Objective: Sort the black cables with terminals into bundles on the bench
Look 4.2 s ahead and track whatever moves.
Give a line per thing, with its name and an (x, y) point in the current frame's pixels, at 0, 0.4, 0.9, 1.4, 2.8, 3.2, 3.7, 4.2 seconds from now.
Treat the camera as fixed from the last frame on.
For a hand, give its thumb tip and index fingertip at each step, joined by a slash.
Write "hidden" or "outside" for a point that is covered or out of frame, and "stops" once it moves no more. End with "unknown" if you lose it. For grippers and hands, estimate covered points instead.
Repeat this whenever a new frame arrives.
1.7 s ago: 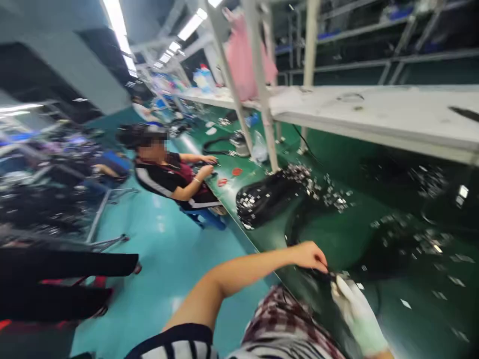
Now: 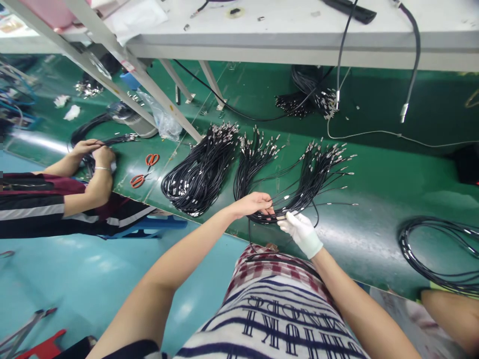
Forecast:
small bundle of black cables: hidden hidden hidden (285, 242) hidden (277, 247) (291, 242) (276, 272)
left hand: (278, 205)/(271, 210) (273, 200)/(267, 209) (271, 199)/(263, 207) (275, 254)/(268, 257) (273, 192)/(266, 197) (272, 252)/(265, 251) (278, 257)/(272, 253) (302, 227)/(294, 181)
right hand: (286, 213)/(284, 215) (294, 208)/(293, 206) (280, 220)/(280, 215) (314, 191)/(310, 193) (310, 194)/(293, 205) (308, 179)/(307, 178) (312, 192)/(309, 188) unknown

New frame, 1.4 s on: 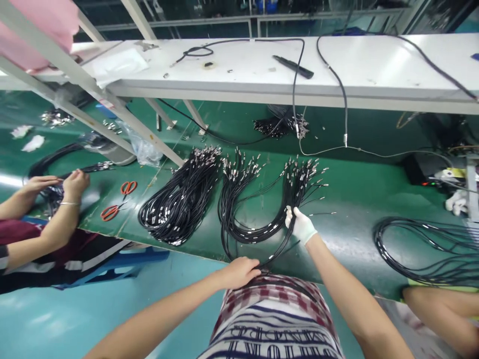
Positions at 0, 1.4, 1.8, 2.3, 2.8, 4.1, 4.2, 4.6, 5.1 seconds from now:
small bundle of black cables: (271, 259) hidden (263, 266) (277, 258) (258, 294) (260, 287) (264, 281) (252, 301) (255, 302)
left hand: (261, 274)/(255, 278) (252, 211)/(247, 217) (259, 272)/(252, 273) (266, 276)/(260, 273) (276, 244)/(268, 200) (282, 216)/(283, 213) (277, 222)/(275, 211) (232, 202)/(241, 192) (247, 205)/(252, 200)
right hand: (293, 204)/(290, 207) (290, 208)/(275, 220) (286, 194)/(284, 193) (290, 206)/(288, 202) unknown

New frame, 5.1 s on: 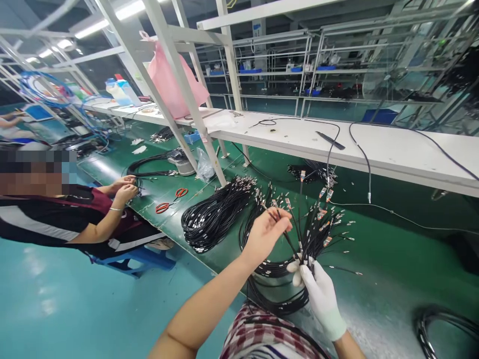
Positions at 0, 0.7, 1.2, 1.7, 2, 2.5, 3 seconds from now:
small bundle of black cables: (277, 306) (284, 306) (287, 304) (290, 301) (293, 294) (293, 287) (290, 296)
left hand: (290, 221)/(290, 220) (300, 217)/(304, 223) (307, 208)/(304, 221) (332, 261)/(333, 259) (296, 219)/(294, 230) (299, 211)/(295, 225) (318, 217)/(320, 223)
right hand: (301, 265)/(293, 269) (308, 259)/(299, 253) (308, 259)/(299, 258) (316, 254)/(308, 252) (322, 251)/(313, 252) (320, 257)/(309, 257) (309, 264)/(294, 268)

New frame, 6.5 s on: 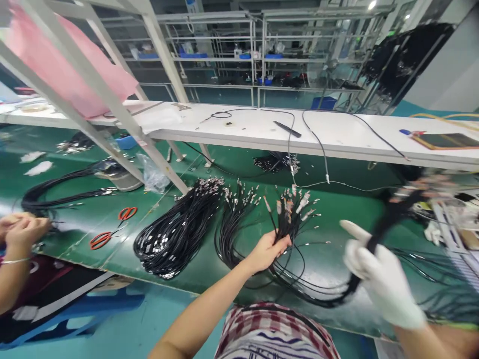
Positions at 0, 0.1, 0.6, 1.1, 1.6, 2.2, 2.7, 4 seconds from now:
small bundle of black cables: (329, 301) (318, 294) (325, 295) (325, 297) (323, 294) (318, 290) (322, 290) (327, 279)
left hand: (288, 237)/(287, 244) (298, 252)/(296, 259) (307, 251)/(301, 236) (306, 253)/(303, 248) (305, 248)/(298, 244) (298, 247)/(295, 247) (290, 236)/(296, 229) (273, 202)/(265, 208)
right hand: (348, 242)/(341, 223) (326, 245)/(321, 224) (320, 241)/(309, 229) (312, 240)/(307, 237) (311, 241)/(306, 241) (306, 246)/(303, 243) (312, 240)/(309, 237) (346, 237)/(334, 239)

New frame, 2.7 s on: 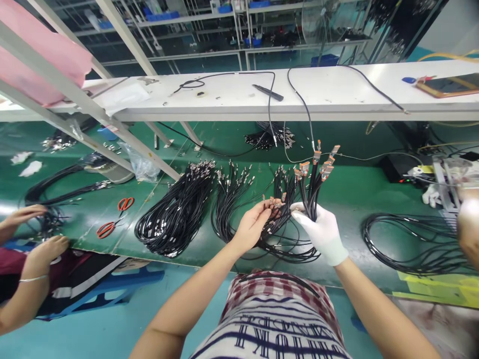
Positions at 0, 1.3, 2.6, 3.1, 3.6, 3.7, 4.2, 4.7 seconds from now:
small bundle of black cables: (301, 257) (300, 247) (283, 258) (242, 250) (238, 261) (236, 261) (212, 251) (231, 251)
left hand: (270, 210)/(279, 202) (238, 174)/(236, 182) (289, 150)/(277, 164) (225, 165)/(242, 177) (205, 188)/(218, 198) (202, 194)/(221, 207) (223, 166)/(243, 192) (265, 167)/(274, 194)
right hand: (293, 212)/(291, 209) (324, 205)/(314, 209) (287, 228)/(285, 226) (272, 232)/(274, 239) (265, 221)/(266, 215) (250, 224)/(256, 217) (221, 219)/(239, 224) (243, 225)/(254, 229)

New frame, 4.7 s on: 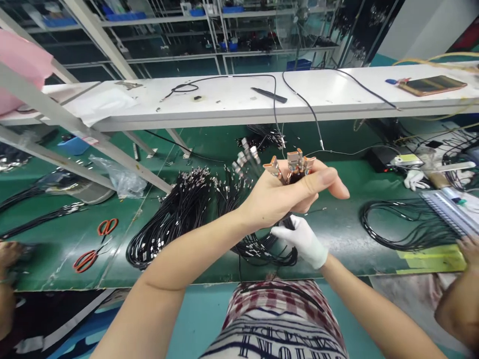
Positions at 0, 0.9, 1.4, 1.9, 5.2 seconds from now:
large U-shaped bundle of black cables: (254, 249) (254, 249) (254, 249) (254, 249) (263, 262)
small bundle of black cables: (278, 259) (417, 244) (439, 242) (433, 239) hidden
left hand: (347, 169)/(342, 194) (437, 211)/(407, 179) (352, 224)/(348, 218) (362, 220)/(353, 216) (261, 260)/(256, 259)

